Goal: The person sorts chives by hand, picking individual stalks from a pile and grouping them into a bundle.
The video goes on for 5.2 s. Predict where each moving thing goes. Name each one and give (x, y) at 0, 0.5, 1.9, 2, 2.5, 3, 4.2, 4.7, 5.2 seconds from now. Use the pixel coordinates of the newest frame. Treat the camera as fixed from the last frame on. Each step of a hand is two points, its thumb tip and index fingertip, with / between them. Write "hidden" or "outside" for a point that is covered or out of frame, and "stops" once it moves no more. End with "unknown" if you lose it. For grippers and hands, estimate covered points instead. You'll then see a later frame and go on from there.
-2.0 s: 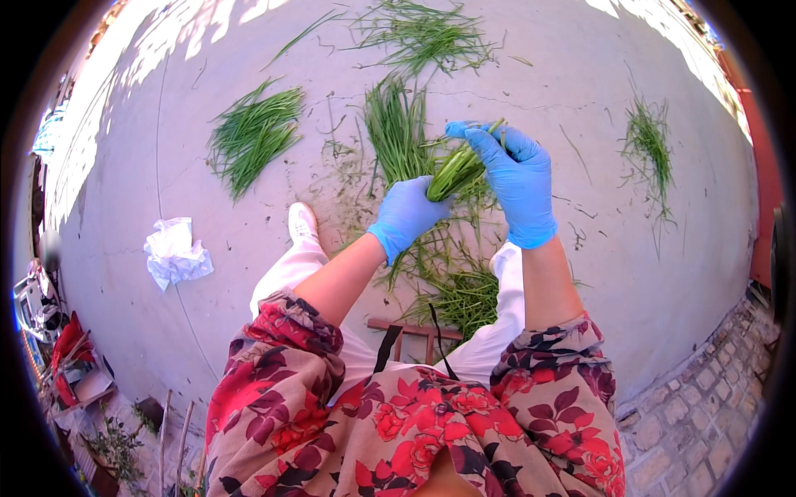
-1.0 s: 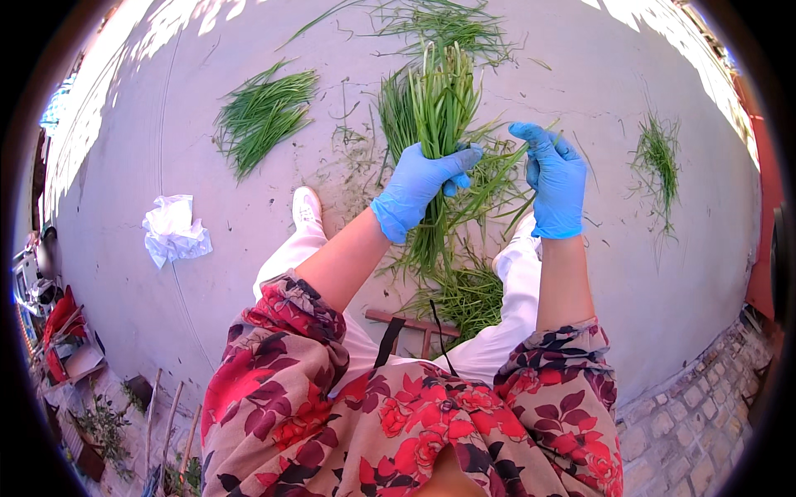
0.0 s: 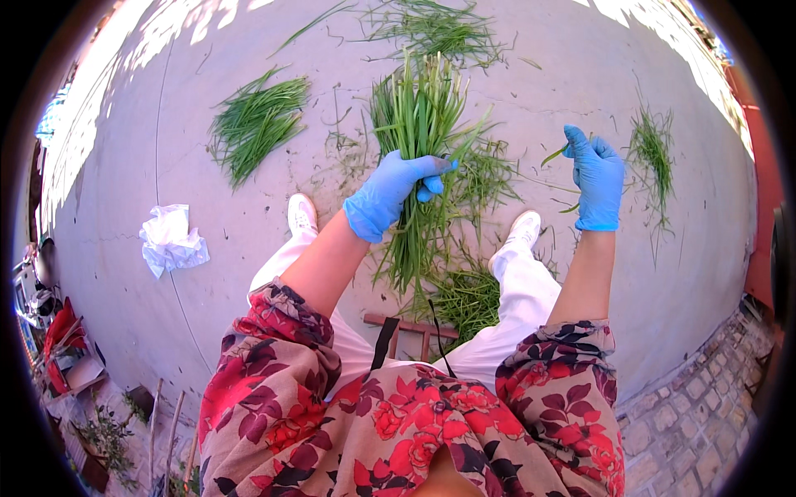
large bunch of green chives: (419, 147) (434, 156) (437, 158) (433, 158) (424, 151) (434, 155) (431, 151) (393, 142) (393, 140)
small bundle of green chive stalks: (568, 189) (527, 170) (524, 202) (527, 203) (582, 201) (530, 195) (551, 190) (590, 166) (604, 165)
left hand: (445, 163)/(448, 169) (464, 174)/(466, 173) (464, 176)/(469, 169) (461, 172)/(467, 168) (452, 165)/(460, 167) (458, 170)/(469, 165) (462, 168)/(464, 161) (421, 149)/(425, 149) (419, 147)/(422, 146)
right hand: (569, 127)/(568, 141) (533, 131)/(516, 129) (493, 141)/(493, 145) (492, 145)/(493, 150) (571, 131)/(572, 138) (536, 130)/(514, 131) (571, 129)/(548, 137) (657, 160)/(638, 143) (652, 171)/(642, 155)

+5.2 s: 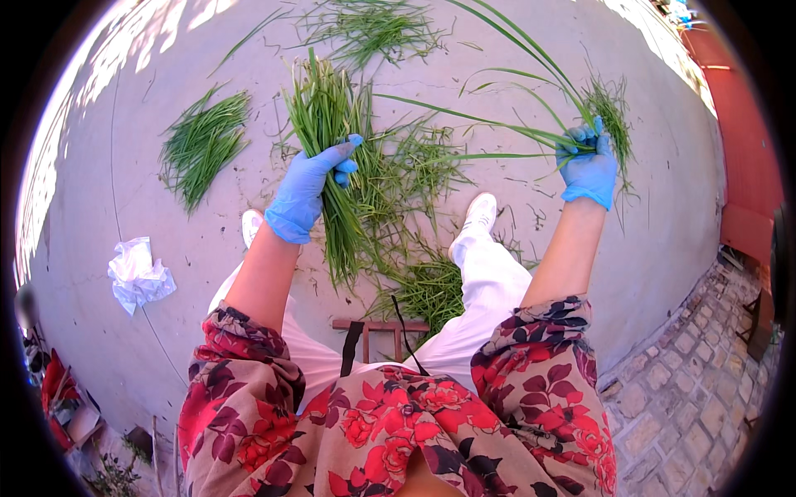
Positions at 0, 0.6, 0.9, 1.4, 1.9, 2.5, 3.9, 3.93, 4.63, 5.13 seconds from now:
large bunch of green chives: (325, 142) (367, 155) (378, 163) (368, 154) (380, 159) (369, 160) (317, 138) (318, 140) (376, 157) (362, 147)
small bundle of green chive stalks: (553, 137) (469, 186) (453, 194) (466, 184) (435, 186) (482, 174) (511, 158) (508, 159) (452, 179) (454, 179)
left hand: (351, 145)/(356, 144) (371, 186)/(409, 149) (373, 191)/(419, 160) (388, 171)/(392, 153) (402, 174)/(404, 148) (389, 173)/(404, 158) (340, 139)/(350, 124) (340, 141)/(350, 125) (404, 173)/(406, 147) (387, 161)/(391, 133)
right hand: (606, 136)/(593, 121) (433, 124)/(433, 118) (410, 137)/(408, 135) (431, 120)/(433, 115) (405, 144)/(397, 140) (501, 94)/(483, 93) (552, 101)/(529, 102) (546, 99)/(523, 101) (440, 115)/(420, 128) (414, 142)/(406, 155)

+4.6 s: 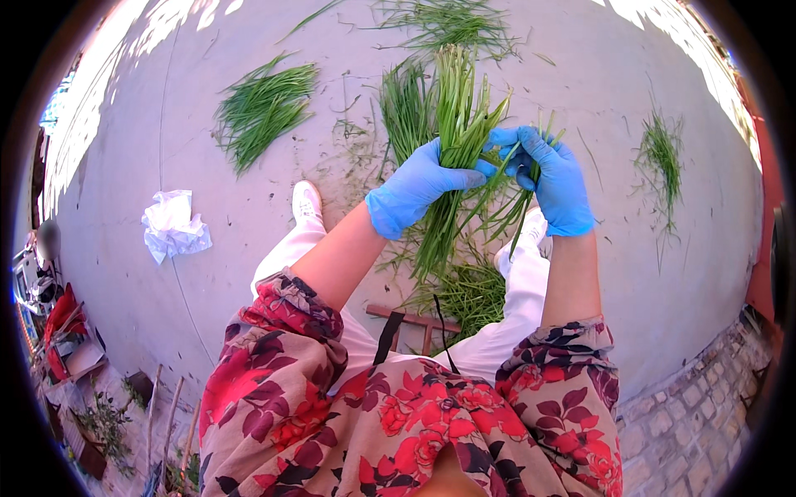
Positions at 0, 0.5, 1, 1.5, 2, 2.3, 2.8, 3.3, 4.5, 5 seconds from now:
large bunch of green chives: (456, 155) (444, 143) (452, 158) (444, 146) (448, 147) (445, 144) (445, 153) (446, 147) (425, 149) (447, 146)
small bundle of green chive stalks: (526, 193) (528, 192) (524, 194) (534, 197) (523, 193) (536, 185) (527, 187) (576, 179) (544, 195) (516, 193)
left hand: (483, 177)/(486, 152) (467, 162)/(473, 134) (467, 182)/(473, 156) (465, 155)/(473, 149) (469, 155)/(477, 149) (464, 153)/(473, 145) (467, 165)/(474, 149) (464, 164)/(475, 147) (439, 132)/(448, 129) (479, 158)/(479, 155)
right hand: (526, 128)/(504, 136) (498, 149)/(485, 159) (519, 129)/(503, 136) (523, 131)/(514, 147) (513, 126)/(499, 137) (552, 118)/(533, 138) (541, 119)/(513, 126) (559, 121)/(554, 119) (533, 130)/(520, 136) (488, 143)/(485, 147)

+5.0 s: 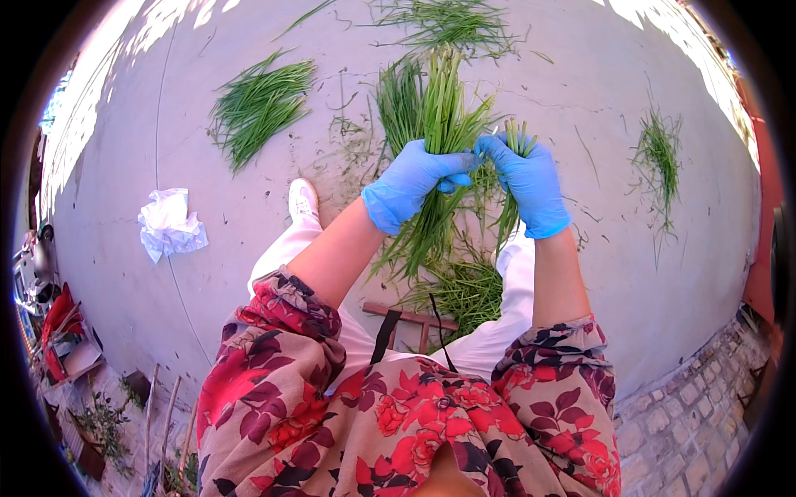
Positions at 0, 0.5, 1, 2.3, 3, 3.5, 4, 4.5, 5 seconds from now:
large bunch of green chives: (443, 145) (436, 143) (436, 148) (441, 150) (392, 137) (404, 139) (447, 154) (422, 142) (449, 164)
small bundle of green chive stalks: (512, 193) (545, 183) (540, 194) (534, 184) (562, 189) (583, 198) (525, 199) (593, 189) (511, 198)
left hand: (475, 157)/(475, 154) (471, 157)/(469, 158) (468, 158)/(473, 153) (473, 162)/(477, 154) (413, 115)/(423, 112) (425, 127)/(440, 112) (469, 172)/(483, 157) (446, 154)/(460, 148) (471, 178)/(480, 172)
right hand: (485, 142)/(481, 146) (565, 119)/(540, 122) (521, 131)/(511, 134) (539, 120)/(522, 129) (590, 126)/(574, 116) (586, 131)/(588, 125) (502, 136)/(493, 147) (634, 139)/(618, 137) (488, 145)/(487, 140)

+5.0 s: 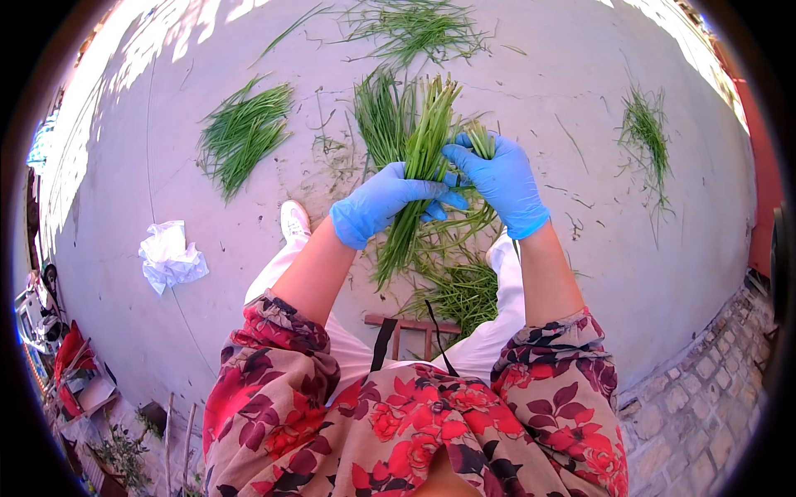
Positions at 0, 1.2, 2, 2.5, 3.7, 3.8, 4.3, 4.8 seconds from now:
large bunch of green chives: (422, 170) (414, 167) (397, 158) (411, 161) (397, 152) (396, 153) (389, 150) (396, 154)
small bundle of green chive stalks: (488, 196) (488, 191) (516, 187) (485, 192) (521, 191) (508, 194) (502, 179) (519, 182)
left hand: (444, 181)/(454, 174) (442, 178)/(453, 174) (426, 161)/(432, 163) (437, 167)/(449, 167) (422, 153)/(430, 156) (423, 152)/(431, 155) (411, 145)/(425, 145) (423, 154)/(434, 156)
right hand: (456, 146)/(457, 141) (460, 139)/(459, 147) (487, 136)/(492, 140) (465, 132)/(460, 145) (496, 123)/(501, 145) (487, 126)/(491, 145) (516, 113)/(494, 113) (511, 117)/(501, 127)

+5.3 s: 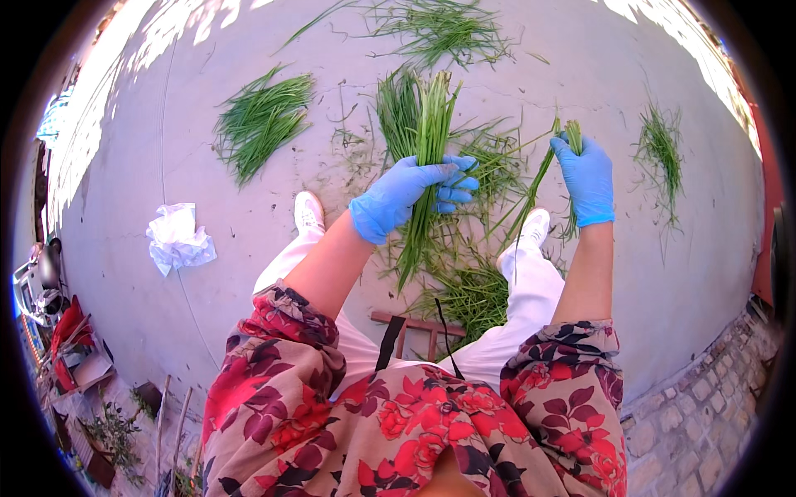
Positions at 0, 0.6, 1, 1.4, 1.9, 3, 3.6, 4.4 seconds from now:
large bunch of green chives: (429, 158) (440, 170) (442, 170) (442, 164) (438, 162) (389, 141) (432, 156) (434, 156)
small bundle of green chive stalks: (572, 180) (512, 192) (511, 193) (511, 189) (504, 193) (547, 180) (501, 190) (505, 184)
left hand: (456, 165)/(469, 167) (465, 191)/(461, 171) (463, 191)/(462, 166) (460, 173)/(467, 165) (462, 165)/(468, 153) (405, 134)/(418, 132) (461, 162)/(464, 163) (456, 171)/(456, 167)
right hand: (549, 139)/(557, 146) (491, 135)/(492, 143) (491, 133)/(492, 141) (504, 132)/(500, 134) (485, 135)/(488, 144) (569, 122)/(555, 127) (491, 131)/(484, 133) (481, 142)/(486, 135)

